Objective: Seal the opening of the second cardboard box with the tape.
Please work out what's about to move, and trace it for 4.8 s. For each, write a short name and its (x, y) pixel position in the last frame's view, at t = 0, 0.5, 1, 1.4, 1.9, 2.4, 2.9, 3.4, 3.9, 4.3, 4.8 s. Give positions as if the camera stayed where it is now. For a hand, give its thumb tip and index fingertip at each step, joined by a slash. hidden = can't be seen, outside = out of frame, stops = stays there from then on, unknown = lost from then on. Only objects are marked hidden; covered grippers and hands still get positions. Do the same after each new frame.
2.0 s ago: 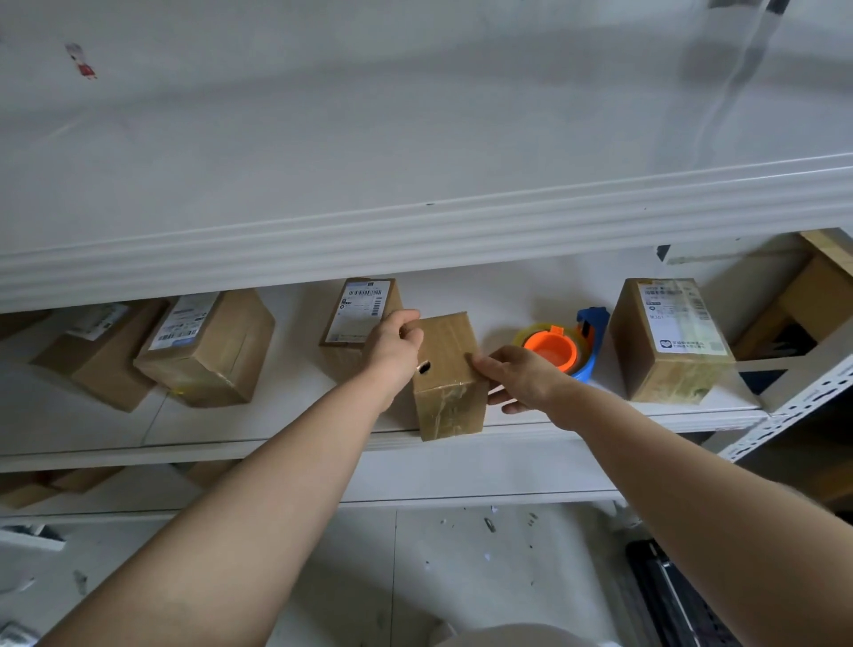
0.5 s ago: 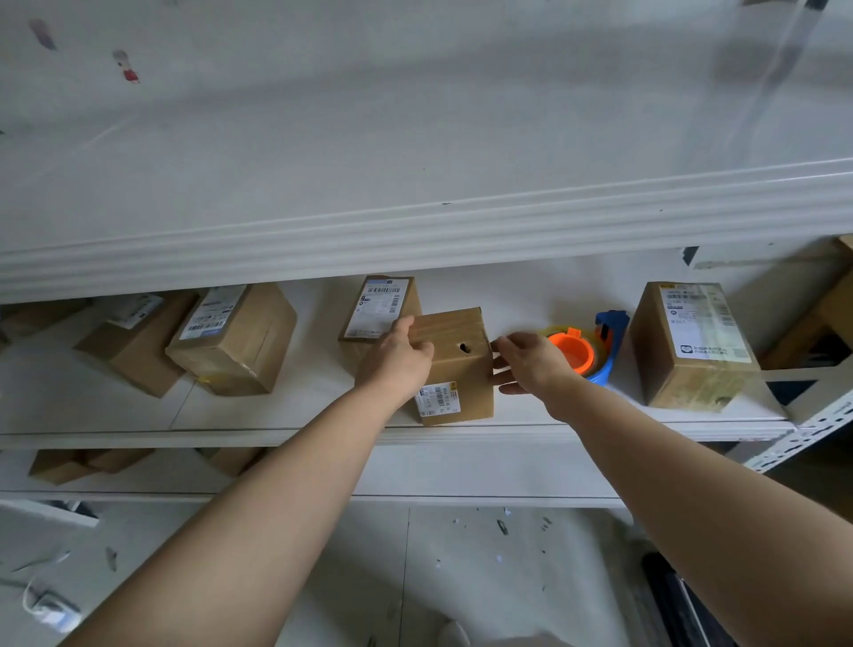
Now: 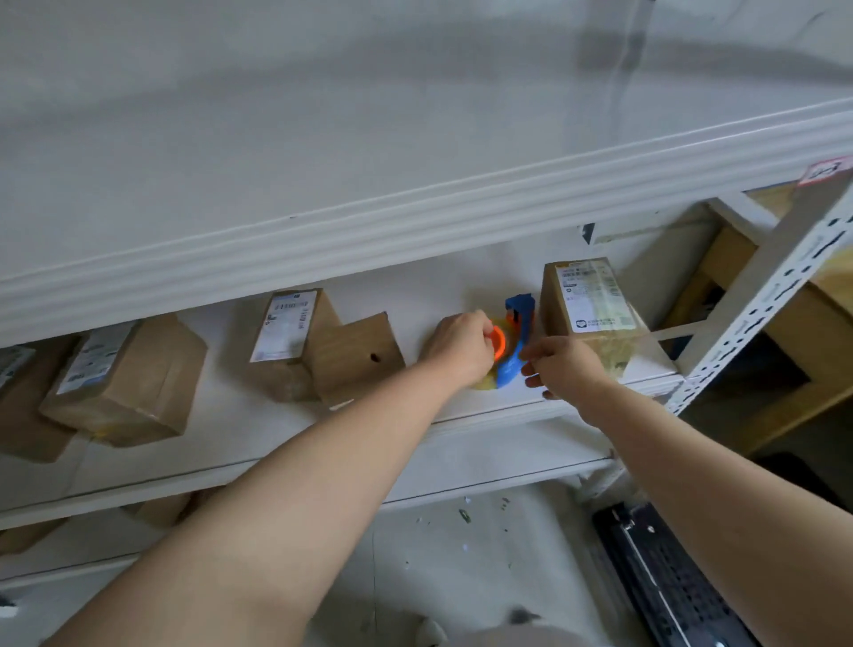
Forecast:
orange and blue tape dispenser: (501, 343) (501, 336) (487, 401) (382, 534) (303, 629) (307, 624) (309, 551) (255, 490) (271, 393) (280, 378) (284, 368)
left hand: (482, 336)/(487, 328) (517, 366)/(503, 330) (476, 410)/(478, 373) (390, 577)/(379, 488) outside/(311, 556) outside/(296, 578) (298, 580)/(305, 492) (231, 523)/(259, 432) (238, 427)/(256, 340) (252, 409)/(268, 326) (247, 395)/(275, 317)
right hand: (540, 363)/(516, 357) (580, 376)/(556, 374) (564, 405)/(539, 408) (492, 472)/(470, 478) (414, 494)/(394, 531) (402, 538)/(383, 536) (451, 460)/(446, 466) (449, 386)/(443, 397) (421, 328)/(421, 335) stops

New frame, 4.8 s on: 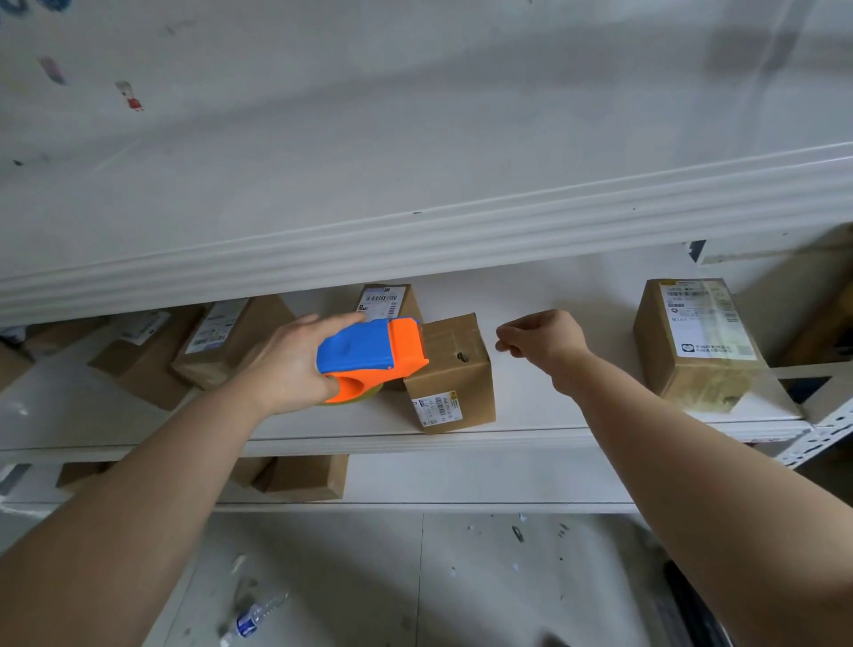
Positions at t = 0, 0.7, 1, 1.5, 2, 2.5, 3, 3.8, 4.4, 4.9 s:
small cardboard box with a hole: (453, 374) (453, 374) (453, 374) (448, 389) (443, 379) (440, 382) (445, 386) (473, 410) (472, 400) (472, 401)
orange and blue tape dispenser: (369, 358) (373, 360) (372, 359) (369, 361) (324, 371) (352, 389) (358, 390) (451, 363) (344, 381) (355, 393)
left hand: (334, 379)/(363, 310) (335, 380)/(367, 313) (335, 381)/(365, 314) (333, 385)/(368, 318) (281, 399)/(320, 330) (314, 412)/(345, 354) (323, 414)/(349, 354) (400, 370)/(429, 295) (300, 398)/(324, 337) (316, 408)/(337, 358)
right hand: (506, 332)/(498, 340) (496, 346)/(485, 349) (492, 368)/(534, 335) (437, 398)/(421, 301) (444, 393)/(422, 307) (446, 395)/(419, 306) (426, 399)/(393, 312) (500, 420)/(506, 312) (505, 424)/(489, 326) (499, 423)/(484, 325)

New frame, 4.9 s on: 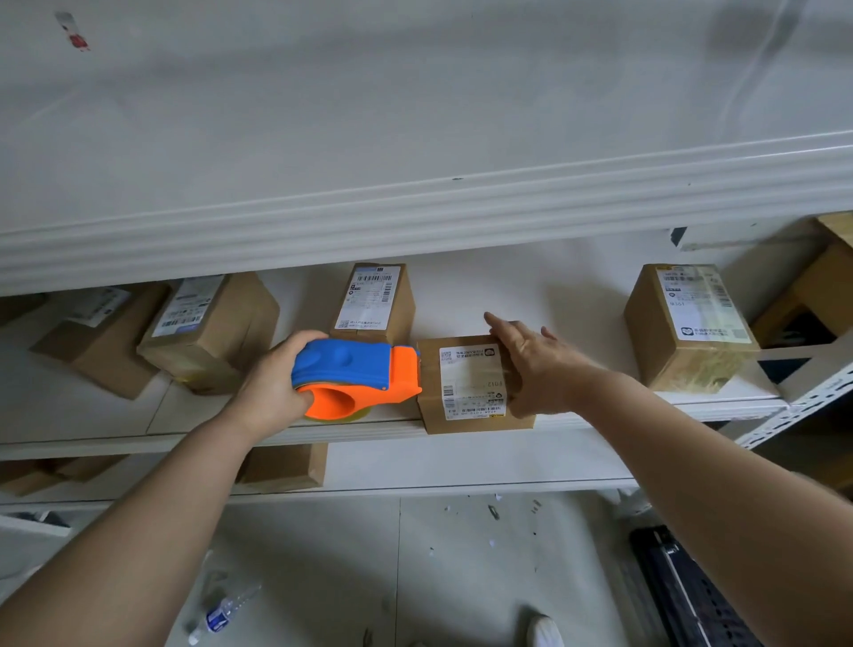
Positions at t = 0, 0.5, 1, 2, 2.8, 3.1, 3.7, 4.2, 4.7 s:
small cardboard box with a hole: (475, 384) (481, 381) (451, 386) (492, 379) (498, 384) (465, 381) (481, 385) (478, 379) (483, 378)
orange and blue tape dispenser: (352, 378) (357, 379) (379, 347) (346, 359) (380, 367) (406, 329) (413, 336) (328, 354) (363, 367)
left hand: (308, 395)/(332, 340) (310, 393)/(328, 338) (323, 371)/(335, 296) (296, 367)/(321, 321) (331, 375)/(352, 331) (342, 328)/(368, 268) (359, 338)/(380, 281) (273, 361)/(291, 320) (309, 369)/(324, 331)
right hand: (504, 405)/(488, 305) (435, 449)/(433, 348) (453, 401)/(450, 300) (518, 410)/(521, 312) (462, 401)/(451, 302) (491, 396)/(492, 299) (507, 405)/(510, 309) (509, 403)/(509, 306) (472, 432)/(461, 329)

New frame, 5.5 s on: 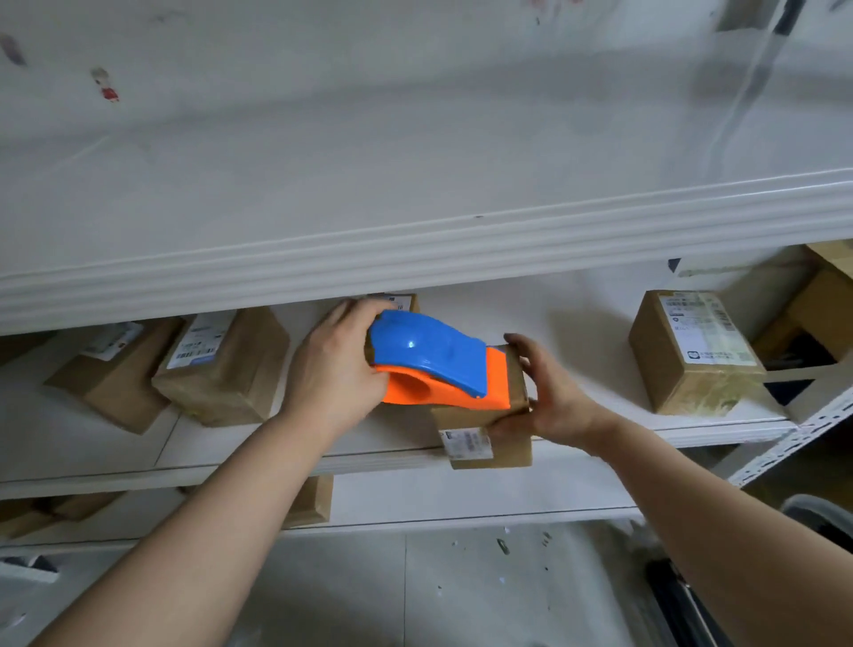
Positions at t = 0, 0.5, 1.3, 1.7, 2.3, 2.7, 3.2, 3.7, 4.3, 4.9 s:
small cardboard box with a hole: (485, 420) (496, 423) (492, 405) (492, 403) (481, 420) (485, 405) (481, 403) (486, 401) (464, 375) (488, 404)
orange and blue tape dispenser: (435, 363) (454, 361) (369, 387) (380, 387) (460, 373) (395, 358) (346, 382) (364, 394) (376, 371) (437, 345)
left hand: (371, 364)/(390, 308) (396, 356)/(416, 296) (317, 391)/(328, 354) (327, 387)/(334, 351) (400, 367)/(414, 319) (342, 356)/(352, 304) (295, 387)/(302, 349) (312, 396)/(319, 365) (320, 371)/(322, 330) (379, 335)/(373, 311)
right hand: (494, 441)/(503, 340) (499, 427)/(504, 330) (507, 422)/(508, 329) (465, 453)/(456, 342) (519, 438)/(513, 357) (496, 428)/(500, 341) (497, 428)/(499, 341) (449, 455)/(458, 354) (453, 406)/(455, 306) (491, 409)/(497, 306)

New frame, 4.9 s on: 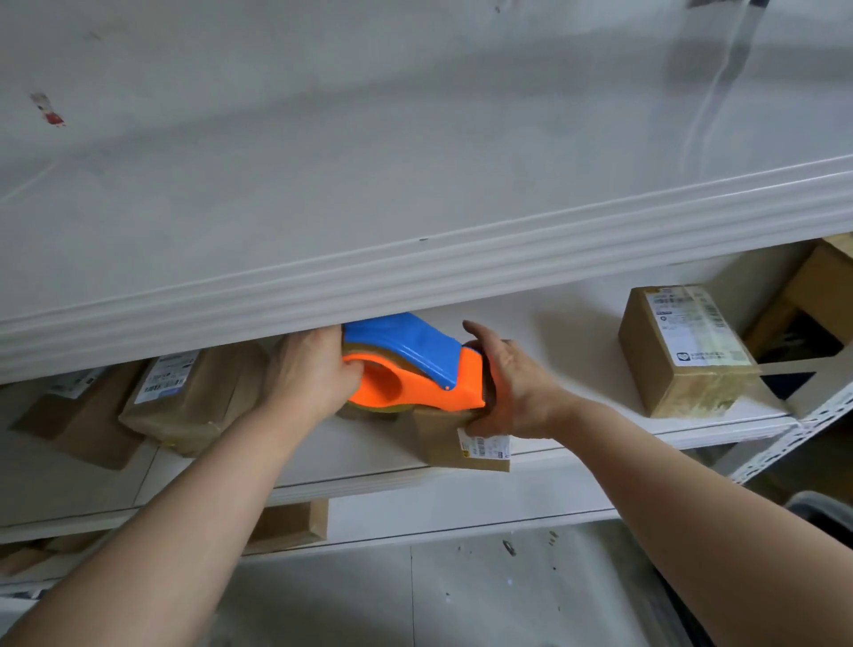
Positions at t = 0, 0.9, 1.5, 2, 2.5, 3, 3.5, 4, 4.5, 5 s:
small cardboard box with a hole: (464, 424) (486, 402) (496, 408) (499, 407) (504, 406) (505, 403) (519, 392) (533, 394) (524, 398) (512, 400)
orange and blue tape dispenser: (407, 365) (359, 418) (355, 463) (326, 462) (331, 439) (367, 427) (397, 419) (435, 384) stops
left hand: (342, 361)/(335, 335) (315, 428)/(314, 368) (341, 471)/(338, 402) (307, 478)/(325, 401) (290, 456)/(333, 386) (347, 389)/(394, 366) (387, 450)/(377, 379) (419, 432)/(448, 377) (501, 415)/(540, 352) (433, 421)/(490, 365)
right hand: (467, 430)/(469, 319) (425, 464)/(406, 351) (468, 432)/(420, 354) (468, 430)/(422, 348) (476, 431)/(432, 345) (467, 418)/(431, 341) (507, 410)/(488, 301) (569, 427)/(590, 325) (543, 441)/(585, 354) (548, 445)/(582, 355)

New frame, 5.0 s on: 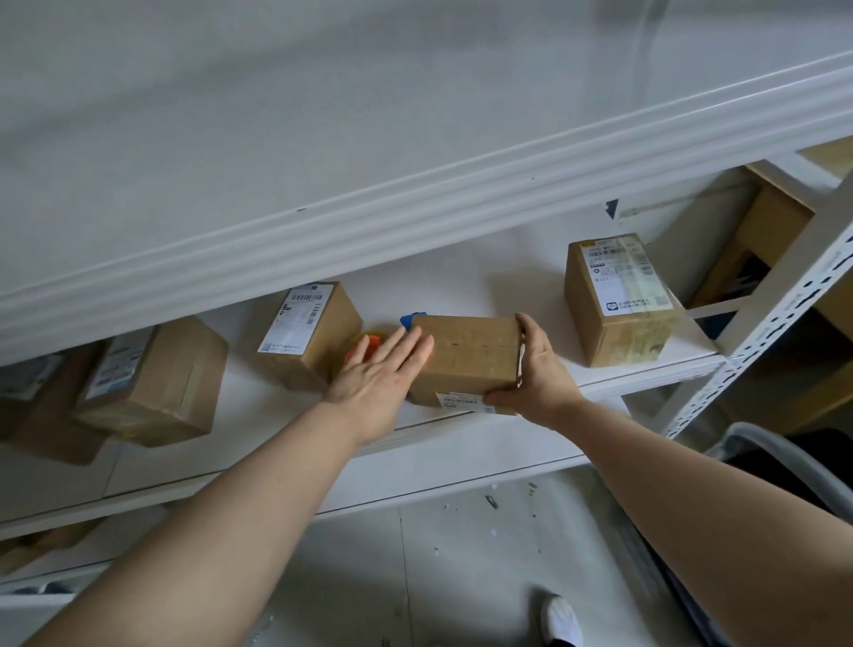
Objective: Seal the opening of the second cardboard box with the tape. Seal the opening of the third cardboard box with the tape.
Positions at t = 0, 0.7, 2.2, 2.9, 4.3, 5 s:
small cardboard box with a hole: (464, 363) (489, 345) (544, 310) stops
orange and blue tape dispenser: (373, 347) (373, 347) (379, 356) (367, 329) (366, 339) (366, 339)
small cardboard box with white label: (309, 334) (309, 334) (318, 326) (310, 339) (275, 371) (276, 382)
left hand: (377, 389)/(428, 330) (437, 355)/(420, 322) (304, 360)/(301, 330) (314, 349)/(271, 322) (223, 389)/(219, 375) (218, 363)/(227, 370)
right hand: (489, 401)/(520, 313) (501, 306)/(533, 297) (400, 391)/(373, 382) (373, 383)/(369, 369) (285, 375)/(311, 339) (293, 383)/(293, 371)

